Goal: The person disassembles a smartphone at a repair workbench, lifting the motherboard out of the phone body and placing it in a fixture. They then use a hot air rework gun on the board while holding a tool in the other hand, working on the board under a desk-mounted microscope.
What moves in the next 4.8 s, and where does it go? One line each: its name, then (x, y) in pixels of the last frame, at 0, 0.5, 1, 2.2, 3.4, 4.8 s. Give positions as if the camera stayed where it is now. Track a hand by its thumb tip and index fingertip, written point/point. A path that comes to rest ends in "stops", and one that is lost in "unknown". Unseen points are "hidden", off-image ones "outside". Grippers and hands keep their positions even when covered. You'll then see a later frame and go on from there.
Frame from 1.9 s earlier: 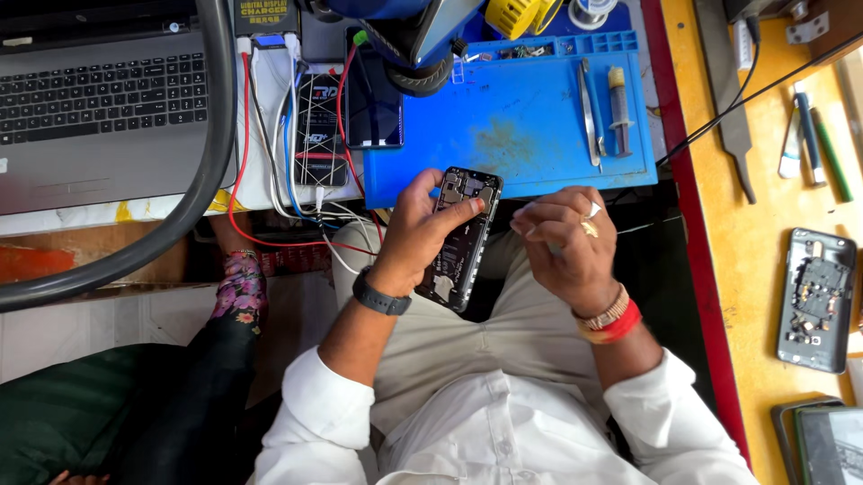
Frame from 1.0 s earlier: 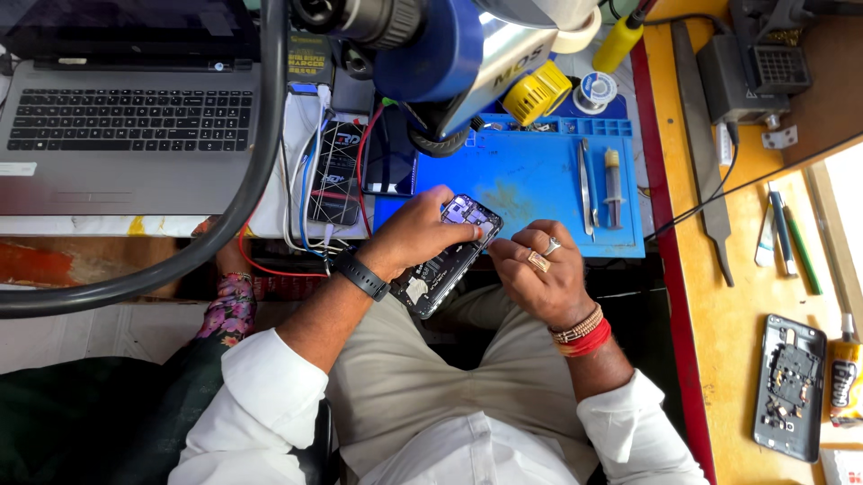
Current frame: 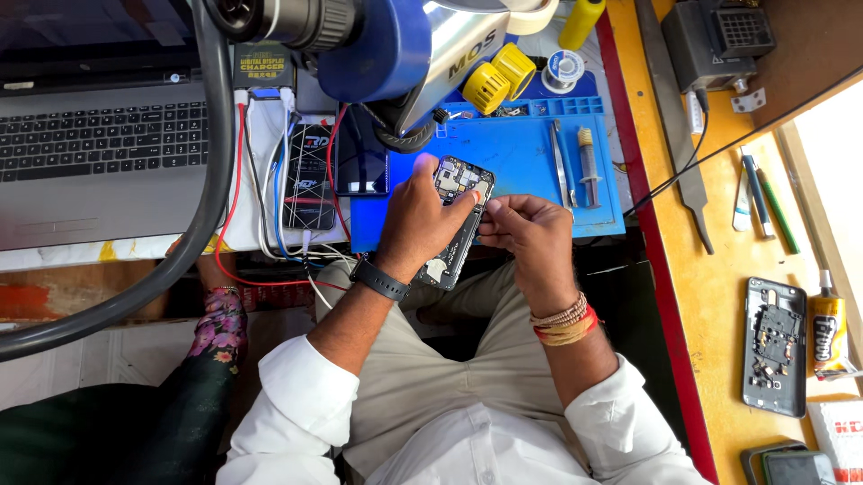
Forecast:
opened black smartphone body: (453, 222) (450, 221) (444, 220) (445, 220) (402, 315) (459, 241)
phone motherboard: (464, 182) (460, 179) (456, 180) (455, 181) (415, 278) (464, 204)
left hand: (476, 193)/(442, 168) (473, 191)/(442, 166) (468, 190)/(438, 168) (467, 191)/(440, 171) (422, 288)/(416, 267) (459, 258)/(453, 217)
right hand: (497, 201)/(490, 204) (495, 195)/(488, 192) (491, 198)/(484, 193) (486, 196)/(482, 202) (522, 140)/(524, 125) (496, 227)/(512, 207)

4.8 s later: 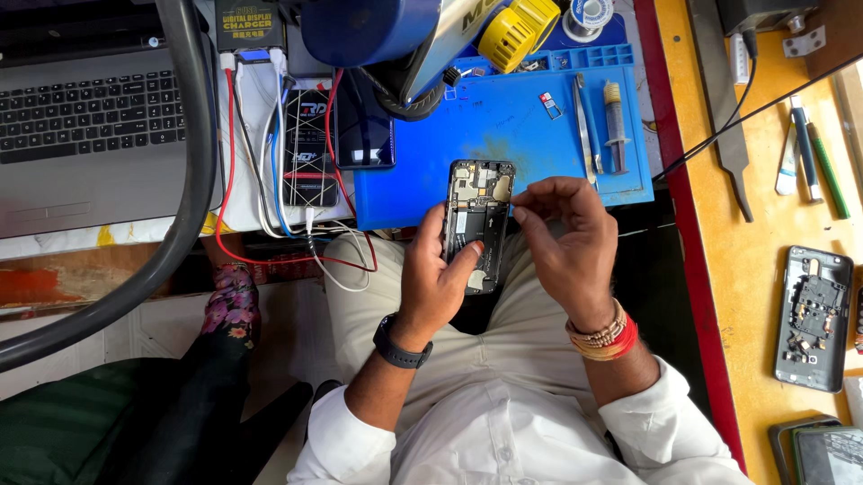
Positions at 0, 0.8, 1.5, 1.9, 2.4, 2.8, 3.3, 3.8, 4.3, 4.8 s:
opened black smartphone body: (476, 225) (466, 220) (472, 214) (479, 219) (474, 222) (468, 220) (470, 216) (460, 217) (461, 211) (444, 216)
phone motherboard: (481, 185) (476, 181) (482, 173) (487, 176) (480, 181) (476, 182) (478, 185) (469, 181) (467, 166) (473, 156)
left hand: (477, 244)/(469, 199) (470, 237)/(449, 191) (469, 225)/(454, 191) (475, 230)/(461, 196) (461, 233)/(459, 196) (461, 235)/(448, 195) (464, 240)/(448, 196) (458, 236)/(438, 196) (453, 221)/(448, 185) (441, 216)/(437, 190)
right hand: (519, 210)/(536, 188) (508, 190)/(509, 184) (486, 202)/(501, 203) (500, 201)/(507, 203) (527, 185)/(537, 168) (514, 177)/(534, 161) (506, 177)/(528, 170) (494, 182)/(504, 170) (508, 155)/(525, 142) (496, 161)/(504, 161)

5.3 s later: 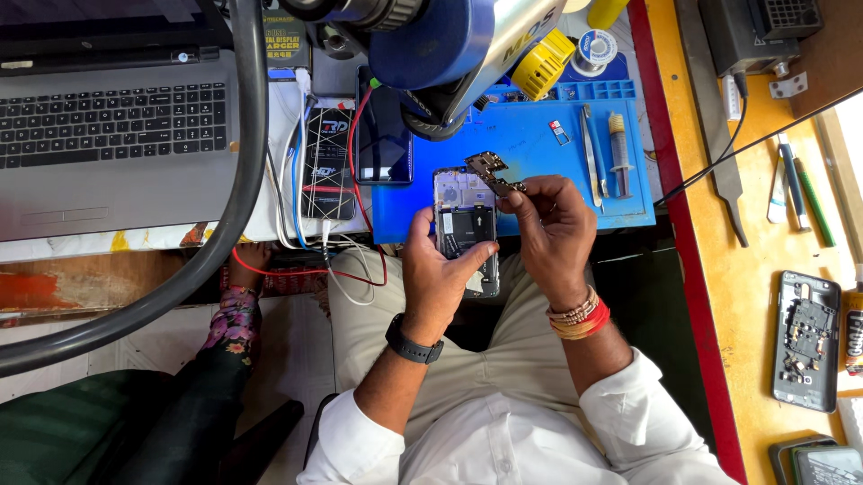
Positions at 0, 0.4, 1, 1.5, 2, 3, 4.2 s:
opened black smartphone body: (467, 232) (455, 246) (455, 256) (588, 268) (809, 343) (792, 346) (792, 346)
phone motherboard: (495, 176) (517, 159) (496, 174) (496, 174) (496, 174) (499, 169) (487, 168)
left hand: (493, 245)/(456, 209) (480, 262)/(449, 226) (449, 262)/(440, 233) (555, 291)/(563, 248) (553, 305)/(555, 275) (476, 175)/(494, 137) (483, 186)/(485, 130)
right hand: (514, 194)/(523, 191) (534, 173)/(537, 174) (527, 207)/(528, 196) (555, 315)/(630, 258) (761, 362)/(810, 378) (583, 267)/(600, 244) (546, 173)/(553, 168)

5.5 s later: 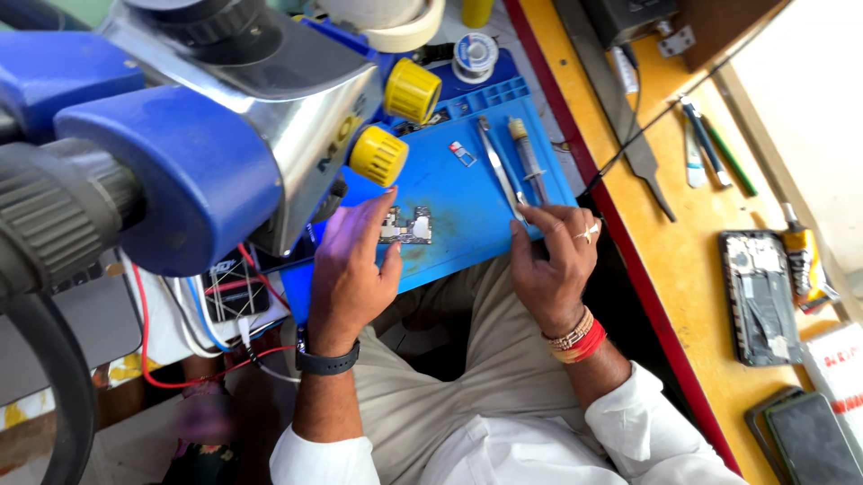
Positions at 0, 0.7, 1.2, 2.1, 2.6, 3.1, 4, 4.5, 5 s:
phone motherboard: (406, 226) (405, 245) (402, 255) (405, 248) (407, 244) (399, 230) (400, 229) (399, 232) (405, 245)
left hand: (398, 246)/(394, 191) (407, 265)/(392, 213) (396, 268)/(385, 221) (416, 269)/(385, 209) (415, 262)/(387, 205) (407, 247)/(378, 186) (406, 247)/(381, 184) (407, 249)/(378, 186) (404, 257)/(390, 202)
right hand: (513, 221)/(521, 209) (509, 322)/(520, 321) (739, 162)/(738, 148) (756, 167)/(764, 173) (510, 91)/(510, 71) outside outside outside outside

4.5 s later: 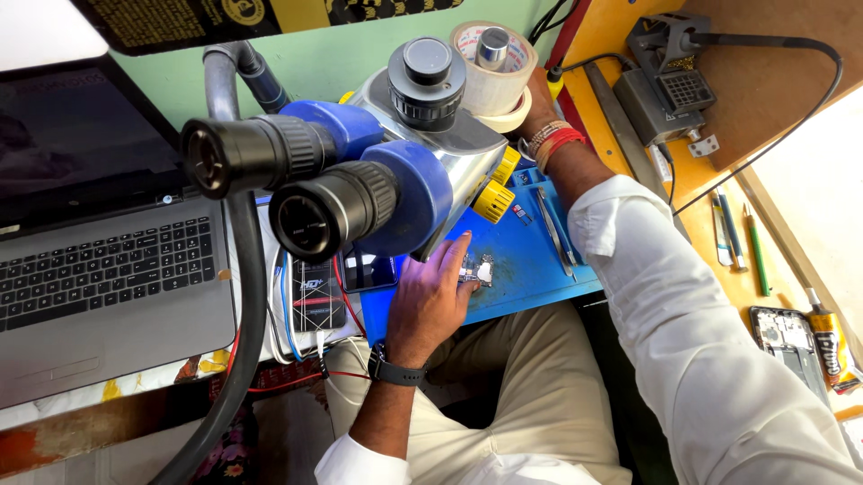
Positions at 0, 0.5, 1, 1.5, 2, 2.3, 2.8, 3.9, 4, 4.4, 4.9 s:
phone motherboard: (476, 271) (481, 282) (486, 291) (492, 292) (498, 293) (498, 293) (514, 282) (529, 289) (532, 287) (534, 284) (523, 283)
grey-teal PCB holder fixture: hidden (564, 94) (630, 212) (501, 257) (478, 262) (467, 257) (450, 281) (480, 279) stops
left hand: (479, 286)/(466, 232) (477, 293)/(475, 245) (471, 294)/(477, 251) (478, 328)/(455, 260) (482, 309)/(448, 250) (471, 299)/(430, 252) (463, 314)/(417, 274) (487, 339)/(477, 343) (488, 340)/(479, 342) (479, 334)/(474, 347) (480, 329)/(479, 352)
right hand: (456, 74)/(469, 52) (545, 91)/(571, 81) (659, 234)/(680, 211) (527, 233)/(516, 216) (499, 220)/(502, 200) (527, 276)/(545, 246) (518, 305)/(546, 259) (540, 311)/(583, 266) (542, 310)/(587, 266) (544, 306)/(587, 262) (534, 305)/(573, 258)

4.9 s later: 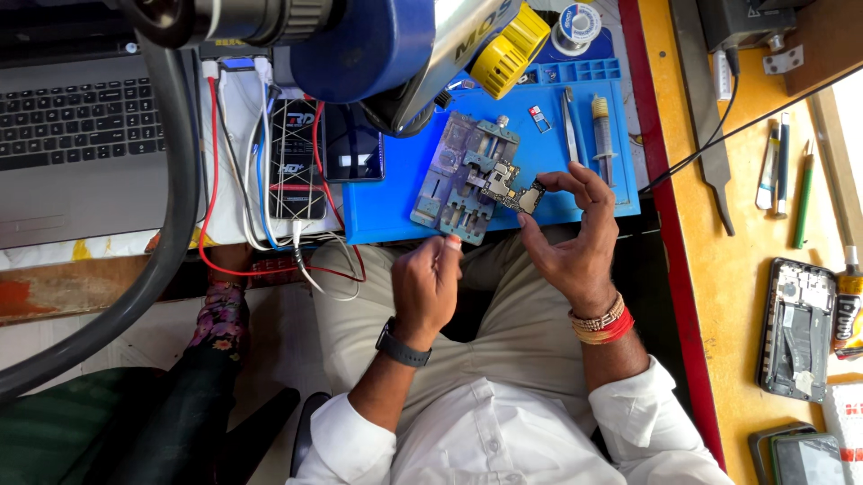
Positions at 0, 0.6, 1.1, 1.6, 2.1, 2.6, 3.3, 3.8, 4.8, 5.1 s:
phone motherboard: (512, 189) (499, 194) stops
right hand: (522, 216)/(575, 164) (511, 220)/(559, 163) (509, 227)/(555, 162) (510, 223)/(552, 157) (514, 223)/(557, 158) (515, 223)/(560, 159) (513, 227)/(552, 165) stops

